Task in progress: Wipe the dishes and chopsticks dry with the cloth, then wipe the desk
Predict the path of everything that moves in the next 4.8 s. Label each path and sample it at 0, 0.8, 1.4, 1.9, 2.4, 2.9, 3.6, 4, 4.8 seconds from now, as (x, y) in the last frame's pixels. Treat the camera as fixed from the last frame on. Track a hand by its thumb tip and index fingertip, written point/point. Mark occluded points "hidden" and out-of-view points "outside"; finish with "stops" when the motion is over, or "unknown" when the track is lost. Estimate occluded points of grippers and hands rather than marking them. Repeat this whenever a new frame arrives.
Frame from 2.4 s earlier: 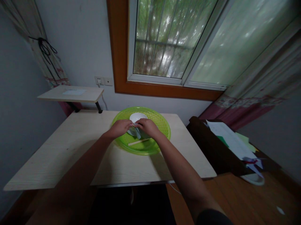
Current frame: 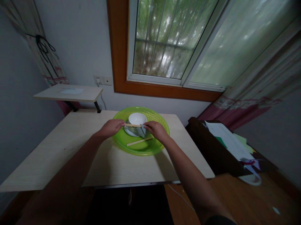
grey cloth: (142, 130) (144, 131) (155, 122) (138, 126) (141, 126) (139, 127) (144, 126) (143, 125) (143, 123)
left hand: (124, 125)/(123, 127) (123, 125)/(122, 128) (122, 125)/(122, 128) (128, 125)/(129, 127) (129, 126)/(131, 126) (131, 126)/(132, 127) (126, 123)/(126, 125) (127, 123)/(127, 125) (128, 121)/(128, 123)
right hand: (145, 127)/(143, 126) (146, 126)/(144, 126) (158, 116)/(157, 117) (140, 127)/(138, 126) (143, 128)/(140, 126) (140, 129)/(137, 126) (144, 127)/(142, 125) (143, 127)/(141, 124) (143, 124)/(141, 122)

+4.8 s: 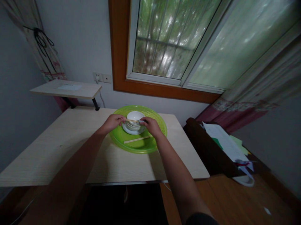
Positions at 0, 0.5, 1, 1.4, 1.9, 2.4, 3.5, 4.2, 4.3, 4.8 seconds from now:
grey cloth: (141, 122) (139, 123) (138, 122) (141, 121) (144, 124) (154, 129) (152, 139) (155, 135) (155, 135) (150, 141)
pair of wooden chopsticks: (133, 121) (132, 122) (132, 122) (133, 121) (135, 123) (134, 131) (129, 132) (138, 135) (138, 135) (136, 141)
pair of wooden chopsticks: (138, 139) (138, 139) (138, 139) (138, 139) (138, 139) (138, 139) (140, 137) (141, 127) (140, 126) (134, 134)
left hand: (126, 119)/(126, 121) (126, 120)/(126, 122) (126, 121)/(126, 123) (126, 120)/(126, 122) (126, 121)/(127, 123) (125, 127)/(124, 130) (121, 127)/(120, 131) (127, 127)/(127, 129) (126, 125)/(126, 128) (124, 128)/(123, 130)
right hand: (141, 123)/(139, 121) (139, 124)/(138, 122) (138, 124)/(136, 122) (140, 123)/(139, 121) (144, 125)/(142, 123) (156, 127)/(154, 125) (152, 137)/(149, 136) (153, 132)/(151, 131) (153, 132)/(150, 131) (151, 142)/(148, 142)

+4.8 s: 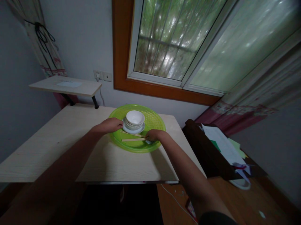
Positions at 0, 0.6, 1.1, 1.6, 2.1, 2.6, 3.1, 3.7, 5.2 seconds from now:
grey cloth: (149, 141) (147, 141) (146, 142) (147, 141) (152, 135) (152, 125) (152, 121) (137, 125) (136, 127)
pair of wooden chopsticks: (133, 134) (133, 133) (133, 133) (133, 133) (136, 127) (133, 123) (135, 125) (131, 124) (132, 123)
left hand: (123, 127)/(122, 129) (122, 128)/(121, 130) (123, 128)/(122, 130) (123, 129)/(122, 130) (127, 127)/(124, 131) (121, 123)/(119, 128) (125, 124)/(122, 129) (128, 122)/(123, 129) (129, 124)/(126, 129)
right hand: (149, 142)/(146, 142) (144, 140)/(143, 136) (145, 140)/(142, 136) (145, 139)/(143, 135) (149, 130)/(147, 128) (151, 119)/(155, 119) (154, 111)/(157, 112) (141, 124)/(138, 122) (136, 125)/(135, 124)

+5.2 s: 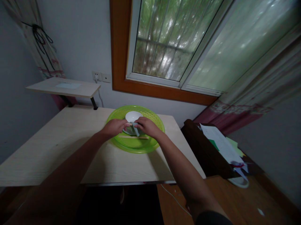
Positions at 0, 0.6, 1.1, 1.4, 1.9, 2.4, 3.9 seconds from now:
grey cloth: (135, 128) (140, 127) (140, 127) (145, 127) (135, 128) (144, 126) (142, 124)
pair of wooden chopsticks: (131, 124) (132, 126) (131, 125) (132, 125) (130, 125) (132, 124) (141, 116)
left hand: (128, 125)/(125, 130) (126, 126)/(124, 130) (122, 125)/(119, 129) (122, 125)/(119, 130) (128, 125)/(125, 131) (123, 123)/(120, 129) (127, 121)/(127, 125)
right hand: (135, 126)/(134, 125) (140, 127)/(138, 126) (140, 126)/(139, 125) (144, 127)/(143, 126) (136, 126)/(134, 125) (143, 123)/(142, 123) (146, 116)/(145, 116)

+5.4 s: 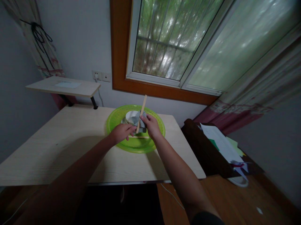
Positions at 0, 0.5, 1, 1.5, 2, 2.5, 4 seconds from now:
grey cloth: (142, 123) (137, 126) (144, 120) (131, 124) (133, 126) (143, 126) (132, 128)
pair of wooden chopsticks: (142, 114) (132, 123) (130, 122) (128, 122) (129, 122) (131, 124) (129, 125)
left hand: (137, 128)/(134, 133) (129, 117)/(128, 119) unknown
right hand: (140, 116)/(139, 116) (137, 128)/(134, 126) (145, 116)/(144, 121) (132, 124)/(130, 125) (134, 127)/(132, 124) (142, 127)/(140, 125) (134, 130)/(131, 127)

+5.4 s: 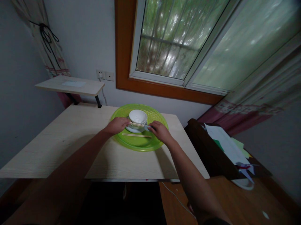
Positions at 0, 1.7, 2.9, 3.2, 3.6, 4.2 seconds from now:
grey cloth: (147, 128) (134, 125) (132, 124) (142, 125) (155, 127) (148, 117)
pair of wooden chopsticks: (137, 124) (131, 123) (135, 123) stops
right hand: (147, 127)/(147, 127) (136, 125)/(135, 124) (133, 124)/(132, 123) (143, 124)/(142, 123) (154, 123)/(153, 122) (149, 112)/(148, 112)

